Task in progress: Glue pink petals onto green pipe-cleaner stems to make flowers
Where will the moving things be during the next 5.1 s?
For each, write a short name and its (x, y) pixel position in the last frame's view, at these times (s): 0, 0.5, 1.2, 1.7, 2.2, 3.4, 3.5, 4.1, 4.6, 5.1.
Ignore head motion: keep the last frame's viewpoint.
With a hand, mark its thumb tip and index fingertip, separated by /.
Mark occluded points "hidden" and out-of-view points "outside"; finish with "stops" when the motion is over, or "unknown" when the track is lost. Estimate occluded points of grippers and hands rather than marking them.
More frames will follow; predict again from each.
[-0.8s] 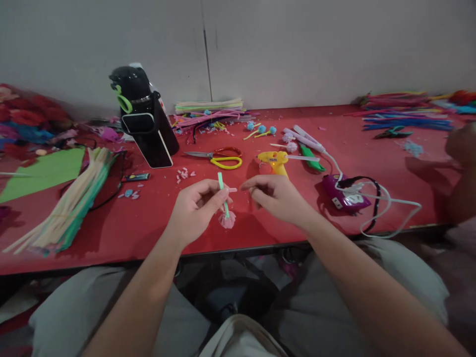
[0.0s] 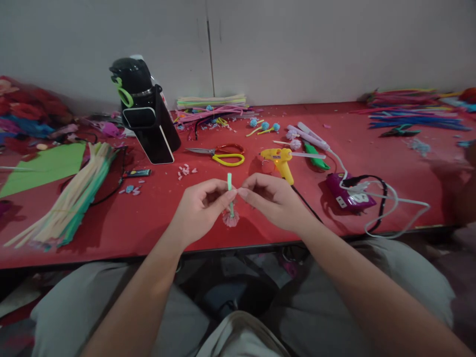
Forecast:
green pipe-cleaner stem with pink flower head: (231, 200) (232, 203) (217, 192) (218, 190) (216, 189) (219, 188) (219, 188) (206, 182) (201, 187) (191, 182)
yellow hot glue gun: (280, 159) (280, 159) (280, 159) (280, 159) (280, 159) (280, 159) (280, 159) (280, 159) (278, 159) (254, 197)
left hand: (240, 192)/(236, 198) (235, 194)/(233, 203) (221, 181)/(217, 190) (222, 180)/(217, 189) (220, 178)/(215, 188) (223, 181)/(218, 189) (223, 182)/(218, 189) (208, 173)/(207, 180) (205, 175)/(207, 178) (197, 171)/(197, 171)
right hand: (239, 191)/(245, 200) (243, 194)/(243, 203) (241, 207)/(236, 215) (237, 212)/(232, 219) (238, 212)/(233, 218) (232, 205)/(250, 200) (230, 205)/(250, 200) (244, 194)/(249, 204) (268, 175)/(283, 175) (246, 210)/(245, 212)

